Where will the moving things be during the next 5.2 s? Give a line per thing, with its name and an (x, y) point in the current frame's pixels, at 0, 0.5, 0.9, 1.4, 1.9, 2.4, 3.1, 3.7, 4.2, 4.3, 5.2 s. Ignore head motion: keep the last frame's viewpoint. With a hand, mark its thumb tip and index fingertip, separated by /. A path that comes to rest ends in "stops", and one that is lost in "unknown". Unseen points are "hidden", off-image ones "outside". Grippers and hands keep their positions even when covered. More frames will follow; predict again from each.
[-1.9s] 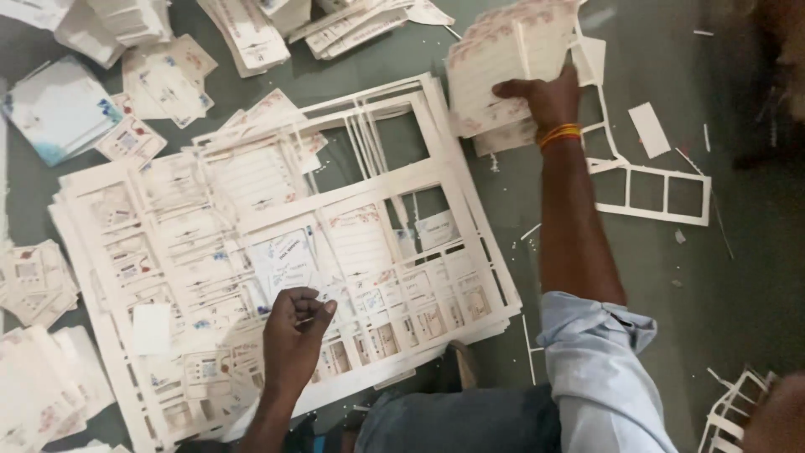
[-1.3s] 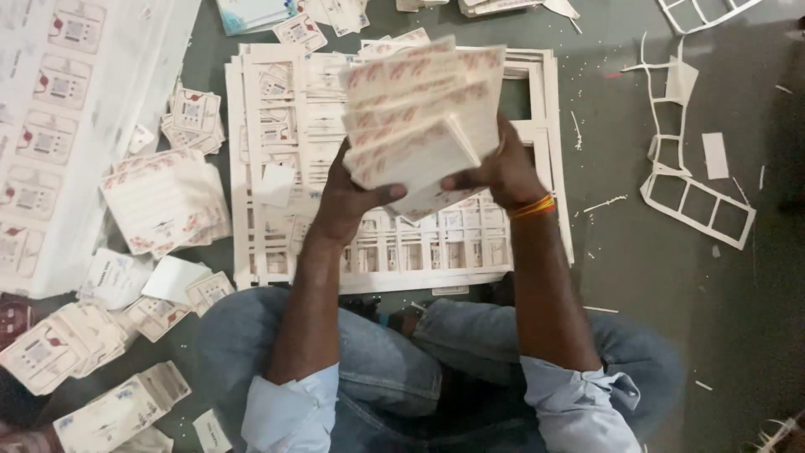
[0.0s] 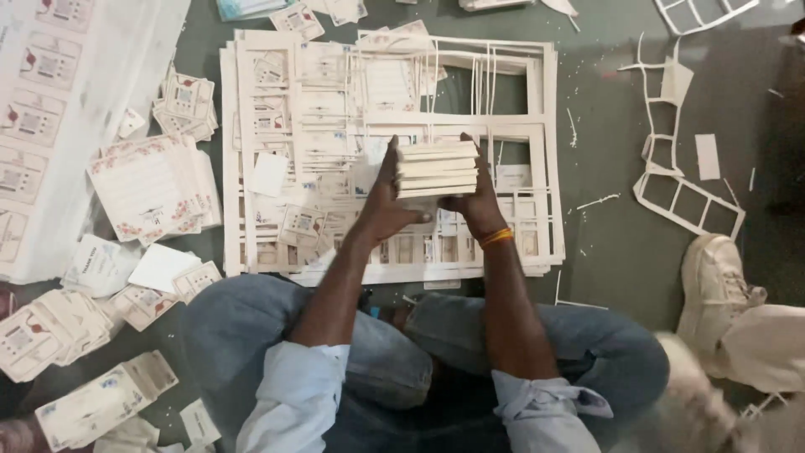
thick stack of floral cards: (436, 170) (430, 168) (434, 168) (429, 171) (394, 125) (502, 47) outside (586, 20) stops
left hand: (432, 204)/(393, 129) (402, 156)/(383, 129) (416, 209)/(399, 135) (422, 200)/(408, 153) (396, 149)/(390, 124) (402, 131)/(405, 128) (406, 133)/(404, 137) (406, 162)/(391, 153) (387, 174)/(368, 160) (384, 179)/(363, 164) (437, 226)/(428, 183)
right hand: (439, 198)/(461, 135) (435, 205)/(459, 130) (429, 199)/(457, 139) (424, 196)/(449, 145) (430, 154)/(441, 121) (535, 73)/(522, 65) outside (536, 77)/(555, 74) (477, 186)/(494, 169) (481, 181)/(500, 163) (462, 172)/(486, 166)

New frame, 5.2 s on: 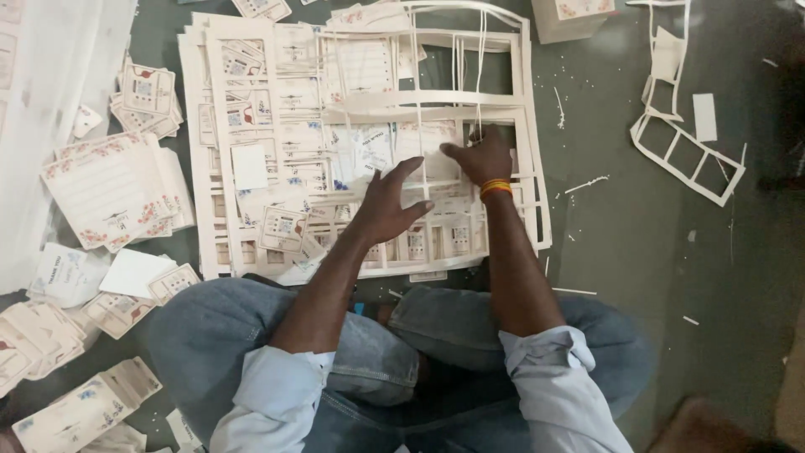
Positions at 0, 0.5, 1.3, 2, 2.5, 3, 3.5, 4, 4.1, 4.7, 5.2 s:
thin bunch of floral cards: (434, 151) (434, 151) (435, 152) (436, 152) (429, 154) (439, 152) (457, 153) (447, 153) (449, 153) (456, 151) (473, 149)
stack of die-cut paper sheets: (367, 145) (360, 145) (364, 144) (358, 141) (348, 147) (346, 150) stops
left hand: (424, 205)/(414, 159) (403, 191)/(404, 164) (421, 145)/(401, 134) (419, 126)/(403, 122) (423, 141)/(414, 123) (389, 114)/(397, 117) (397, 129)/(396, 129) (393, 138)/(391, 140) (396, 140)/(393, 143) (417, 163)/(383, 142) (410, 162)/(384, 148)
right hand: (450, 147)/(475, 139) (451, 143)/(472, 139) (454, 137)/(469, 133) (476, 139)/(467, 133) (460, 136)/(466, 137) (462, 141)/(460, 137) (478, 138)/(480, 124) (459, 145)/(461, 138) (459, 144)/(463, 136) (466, 138)/(472, 121) (475, 134)/(486, 119)

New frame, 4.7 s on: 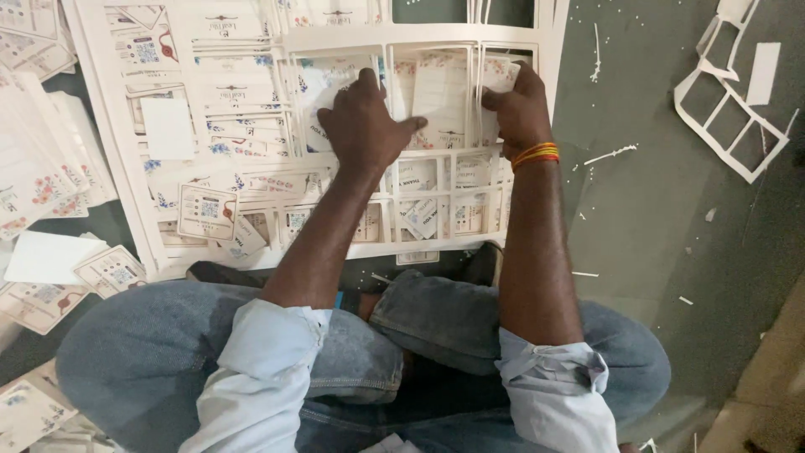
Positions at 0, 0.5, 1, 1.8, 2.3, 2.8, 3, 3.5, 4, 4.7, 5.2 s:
thin bunch of floral cards: (468, 101) (491, 99) (506, 92) (662, 51) (505, 55) (470, 69) (449, 85) (420, 22) outside outside hidden
stack of die-cut paper sheets: (321, 101) (325, 104) (328, 104) (317, 91) (314, 85) (315, 84) (315, 84) (315, 84) (315, 84) (319, 91) (314, 108)
left hand: (420, 121)/(377, 90) (411, 119)/(378, 99) (387, 123)/(370, 92) (389, 110)/(375, 84) (392, 82)/(364, 74) (443, 81)/(438, 39) (424, 94)/(423, 77) (419, 55)/(407, 27) (426, 52)/(406, 41) (454, 173)/(446, 130) (409, 211)/(429, 162)
right hand: (486, 90)/(496, 65) (499, 85)/(514, 63) (505, 83)/(518, 59) (702, 70)/(697, 34) (517, 41)/(530, 25) (475, 79)/(485, 65) (456, 89)/(460, 72) (458, 67)/(465, 58) outside (461, 122)/(488, 118) (501, 154)/(504, 157)

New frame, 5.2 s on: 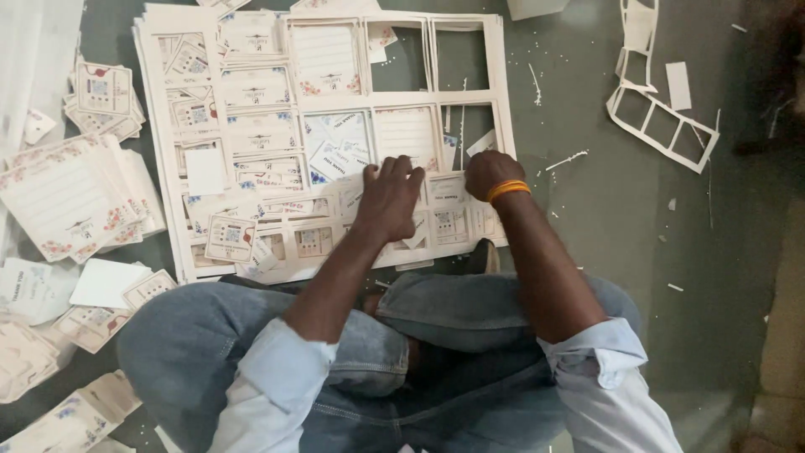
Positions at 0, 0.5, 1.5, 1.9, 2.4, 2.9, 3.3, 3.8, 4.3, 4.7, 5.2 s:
stack of die-cut paper sheets: (324, 141) (338, 122) (334, 121) stops
left hand: (403, 216)/(416, 175) (359, 223)/(368, 145) (374, 213)/(373, 147) (394, 149)/(390, 106) (391, 82)/(391, 88) (404, 97)/(414, 83) (420, 101)/(418, 77) (430, 102)/(427, 81) (433, 108)/(431, 84) (447, 104)/(430, 93) (454, 103)/(427, 96)
right hand: (478, 171)/(481, 175) (464, 183)/(459, 157) (418, 165)/(421, 121) (440, 124)/(452, 107) (440, 119)/(450, 103) (443, 120)/(452, 117) (440, 125)/(450, 120) (440, 118)/(450, 113) (446, 112)/(446, 110) stops

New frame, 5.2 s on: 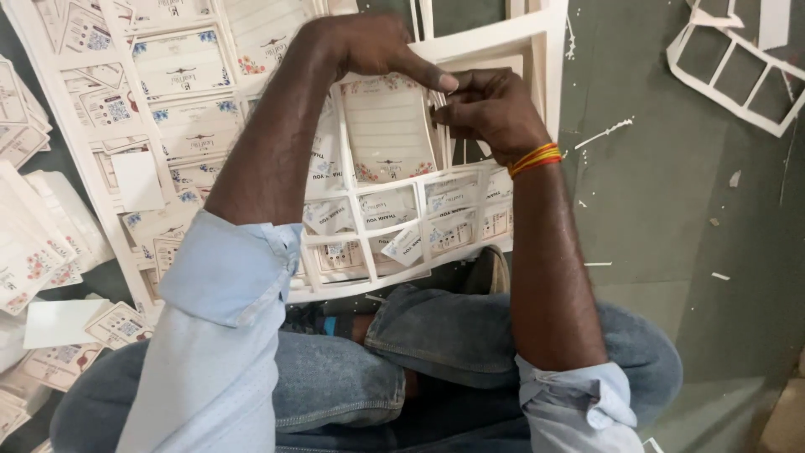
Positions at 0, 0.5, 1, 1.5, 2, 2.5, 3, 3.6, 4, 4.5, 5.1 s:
thin bunch of floral cards: (389, 128) (391, 121) (404, 132) (674, 21) (593, 95) stops
stack of die-cut paper sheets: (287, 123) (284, 118) (293, 117) (307, 122) (305, 121) (289, 126) (284, 117) (284, 120) (296, 114) (290, 120) (278, 126)
left hand: (448, 93)/(413, 74) (454, 38)/(398, 74) (444, 49)/(411, 72) (396, 76)/(420, 49) (392, 73)/(421, 49) (393, 84)/(412, 55) (397, 82)/(403, 53) (425, 82)/(416, 65) (423, 91)/(422, 62) (442, 89)/(417, 71) (435, 86)/(423, 63)
right hand: (440, 111)/(444, 98) (429, 109)/(428, 99) (442, 116)/(463, 107) outside (617, 17)/(619, 1) (414, 112)/(455, 94) (419, 115)/(435, 99) (409, 107)/(429, 94) (413, 100)/(433, 84) (391, 102)/(432, 87) (398, 105)/(407, 98)

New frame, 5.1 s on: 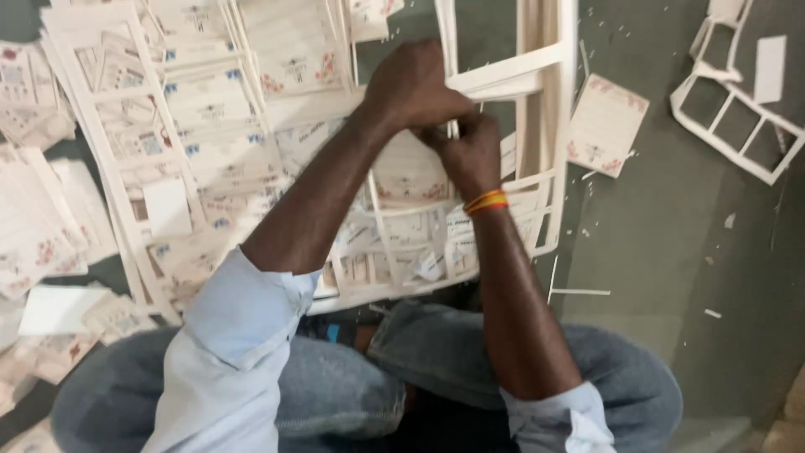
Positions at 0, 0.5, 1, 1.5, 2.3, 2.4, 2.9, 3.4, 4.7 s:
stack of die-cut paper sheets: (308, 132) (307, 115) (302, 131) (296, 137) (309, 139) (308, 141) (303, 140) (315, 141) (324, 142)
left hand: (465, 104)/(454, 81) (468, 105)/(447, 72) (403, 94)/(422, 73) (415, 93)/(428, 71) (410, 94)/(432, 67) (410, 95)/(434, 65) (411, 103)/(426, 75) (438, 114)/(450, 66) (442, 118)/(436, 83)
right hand: (427, 120)/(435, 113) (435, 121)/(443, 113) (444, 134)/(457, 127) (450, 124)/(450, 111) (437, 128)/(451, 122) (438, 129)/(452, 123) (437, 129)/(438, 118) (440, 110)/(451, 91) (456, 106)/(460, 82)

